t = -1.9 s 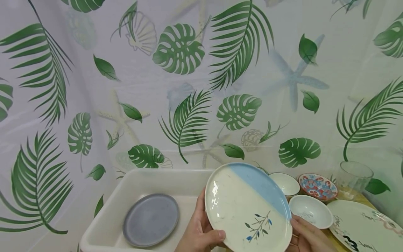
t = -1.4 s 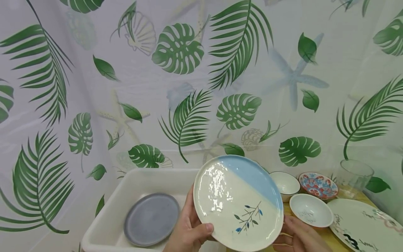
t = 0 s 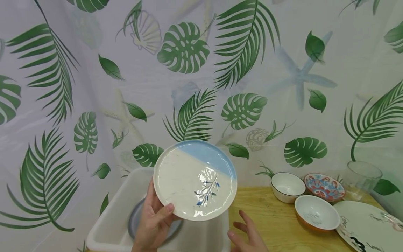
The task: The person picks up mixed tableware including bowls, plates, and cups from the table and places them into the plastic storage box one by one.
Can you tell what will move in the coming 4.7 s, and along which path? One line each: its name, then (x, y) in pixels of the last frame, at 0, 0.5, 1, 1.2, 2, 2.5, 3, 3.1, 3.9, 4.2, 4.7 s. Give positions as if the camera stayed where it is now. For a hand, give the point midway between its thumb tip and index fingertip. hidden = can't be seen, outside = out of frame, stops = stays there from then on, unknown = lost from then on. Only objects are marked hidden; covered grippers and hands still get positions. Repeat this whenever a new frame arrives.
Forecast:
cream and blue plate with sprig pattern: (195, 180) (187, 178) (177, 178) (175, 178) (162, 177) (159, 183) (159, 188) (159, 188) (159, 197) (157, 200) (156, 205)
left hand: (176, 181) (170, 180) (162, 179) (159, 179) (146, 163) (148, 163) (154, 159) (155, 158) (160, 162) (159, 165) (162, 169)
right hand: (239, 210) (231, 211) (228, 214) stops

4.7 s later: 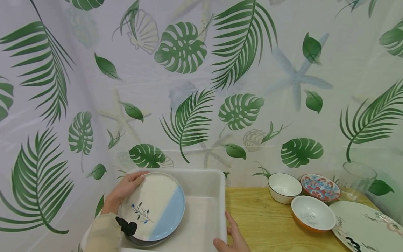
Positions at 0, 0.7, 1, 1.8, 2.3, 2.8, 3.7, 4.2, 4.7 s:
cream and blue plate with sprig pattern: (153, 206) (151, 209) (150, 210) (150, 213) (150, 214) (150, 215) (150, 216) stops
left hand: (158, 170) (157, 173) (156, 175) (156, 179) (156, 180) (154, 184) (152, 185) (152, 188) unknown

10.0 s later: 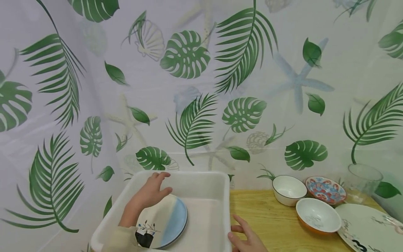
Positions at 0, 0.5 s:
left hand: (180, 177) (190, 184)
right hand: (235, 215) (255, 213)

